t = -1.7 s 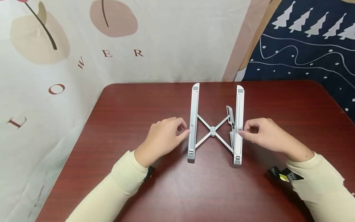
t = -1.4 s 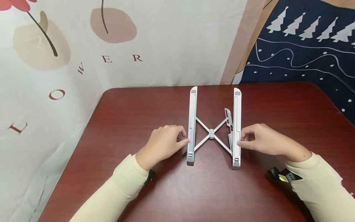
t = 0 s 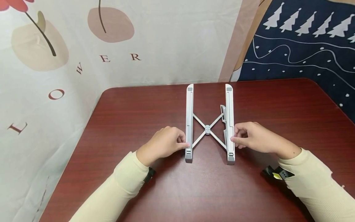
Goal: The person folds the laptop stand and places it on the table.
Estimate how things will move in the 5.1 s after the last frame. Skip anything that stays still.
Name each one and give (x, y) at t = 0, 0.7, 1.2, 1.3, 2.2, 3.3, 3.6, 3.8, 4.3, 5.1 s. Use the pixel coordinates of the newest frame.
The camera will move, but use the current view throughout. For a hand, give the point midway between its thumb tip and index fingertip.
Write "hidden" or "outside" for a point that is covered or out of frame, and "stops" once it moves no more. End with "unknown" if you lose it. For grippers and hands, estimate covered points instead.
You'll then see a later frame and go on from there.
left hand: (181, 148) (181, 148) (182, 148) (182, 148) (182, 148) (184, 149) (184, 150) (185, 150) (186, 151) (187, 153)
right hand: (229, 141) (228, 142) (227, 142) (227, 142) (227, 142) (226, 142) (225, 143) (224, 143) stops

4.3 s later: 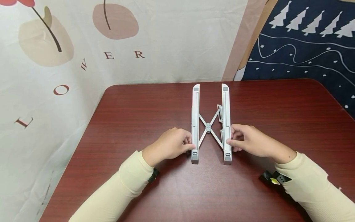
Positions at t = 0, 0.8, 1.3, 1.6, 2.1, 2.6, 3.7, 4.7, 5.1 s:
left hand: (187, 149) (189, 150) (190, 152) (191, 152) (191, 153) (192, 154) (193, 156) stops
right hand: (225, 143) (224, 144) (224, 144) (223, 145) (222, 146) (221, 146) (219, 148) (216, 149) (215, 150)

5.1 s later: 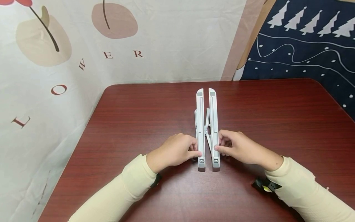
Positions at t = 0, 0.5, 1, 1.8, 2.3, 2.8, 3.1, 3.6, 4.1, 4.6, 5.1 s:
right hand: (213, 149) (212, 149) (211, 149) (210, 151) (209, 151) (208, 152) (208, 152) (208, 153) (206, 153) (205, 154) (211, 147)

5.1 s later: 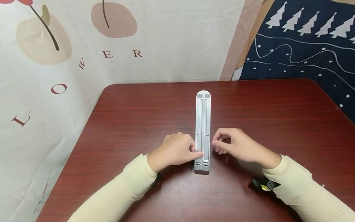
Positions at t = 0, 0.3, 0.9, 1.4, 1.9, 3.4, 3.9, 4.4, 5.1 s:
left hand: (191, 157) (190, 157) (190, 157) (190, 157) (190, 157) (186, 155) (183, 154) (181, 151) (179, 147)
right hand: (209, 146) (212, 139) (210, 97) (201, 93) (198, 95) (202, 96) (204, 96) (210, 97) (214, 97)

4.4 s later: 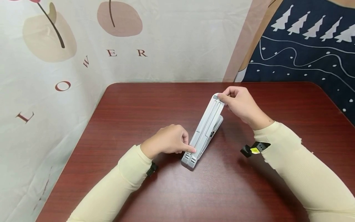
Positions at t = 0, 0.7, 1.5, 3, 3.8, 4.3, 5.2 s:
left hand: (184, 152) (182, 147) (181, 144) (181, 144) (181, 144) (181, 144) (185, 146)
right hand: (214, 98) (219, 98) (224, 96) (218, 115) (217, 118) stops

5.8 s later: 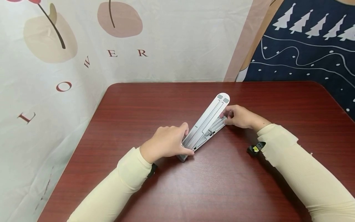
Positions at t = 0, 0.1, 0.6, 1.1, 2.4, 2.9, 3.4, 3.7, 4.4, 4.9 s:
silver folding laptop stand: (203, 128) (202, 128) (202, 126) (203, 124) (205, 120) stops
left hand: (184, 145) (183, 145) (181, 141) (180, 138) (177, 125) (175, 122) (173, 119) (173, 118) (175, 114) (177, 112)
right hand: (219, 120) (219, 121) (221, 124) (224, 127) (226, 134) (226, 135) (224, 136) (222, 136) (221, 139) (220, 141)

